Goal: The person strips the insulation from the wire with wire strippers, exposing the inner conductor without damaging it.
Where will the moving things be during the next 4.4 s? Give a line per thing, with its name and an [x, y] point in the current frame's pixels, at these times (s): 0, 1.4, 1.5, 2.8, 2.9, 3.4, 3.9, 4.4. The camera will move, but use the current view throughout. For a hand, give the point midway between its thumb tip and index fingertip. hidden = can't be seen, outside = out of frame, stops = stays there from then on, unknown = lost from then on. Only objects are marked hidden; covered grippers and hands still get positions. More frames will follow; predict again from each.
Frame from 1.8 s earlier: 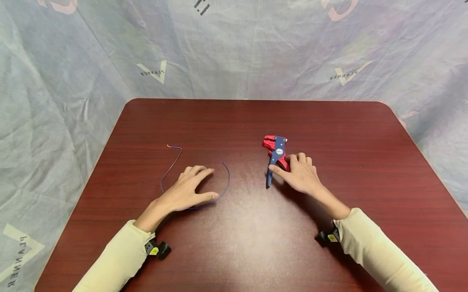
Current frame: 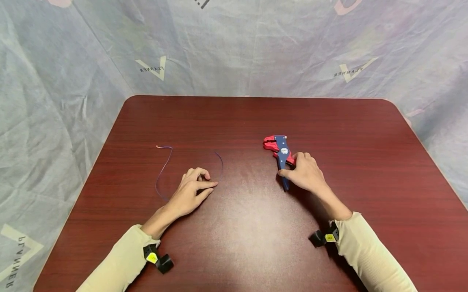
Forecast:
thin blue wire: [158, 191] [162, 177] [161, 177] [161, 175] [160, 175] [157, 175] [153, 174] [152, 169]
red and blue wire strippers: [284, 156] [285, 157] [286, 155] [287, 148] [286, 148] [285, 148] [283, 146] [279, 149]
left hand: [216, 187] [210, 185] [210, 185] [206, 172] [206, 169] [203, 163] [199, 156] [197, 160]
right hand: [287, 167] [287, 173] [287, 172] [280, 158] [281, 158] [278, 157] [275, 165] [272, 166]

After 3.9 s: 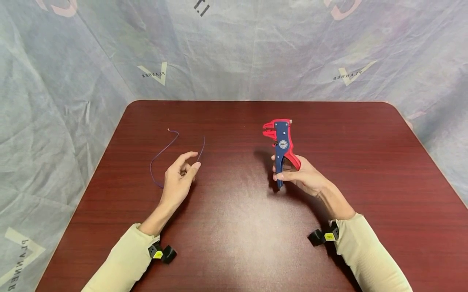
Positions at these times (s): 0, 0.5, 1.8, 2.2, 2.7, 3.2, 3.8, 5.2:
thin blue wire: [153, 177] [153, 172] [200, 136] [215, 137] [223, 140] [225, 144] [225, 145] [224, 148]
red and blue wire strippers: [282, 149] [278, 152] [266, 147] [265, 150] [263, 155] [259, 161] [258, 163] [256, 164]
left hand: [199, 159] [196, 163] [207, 143] [214, 143] [220, 147] [226, 152] stops
right hand: [274, 168] [271, 169] [260, 162] [260, 167] [258, 175] [254, 182] [254, 184] [249, 192]

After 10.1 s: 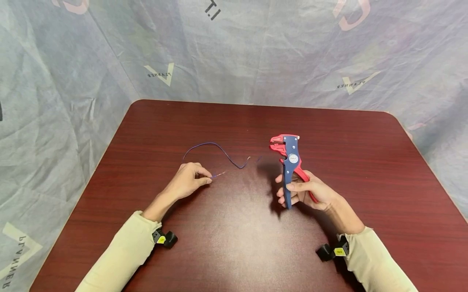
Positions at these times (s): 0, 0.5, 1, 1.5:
right hand: [283, 185] [289, 185] [292, 186] [293, 183]

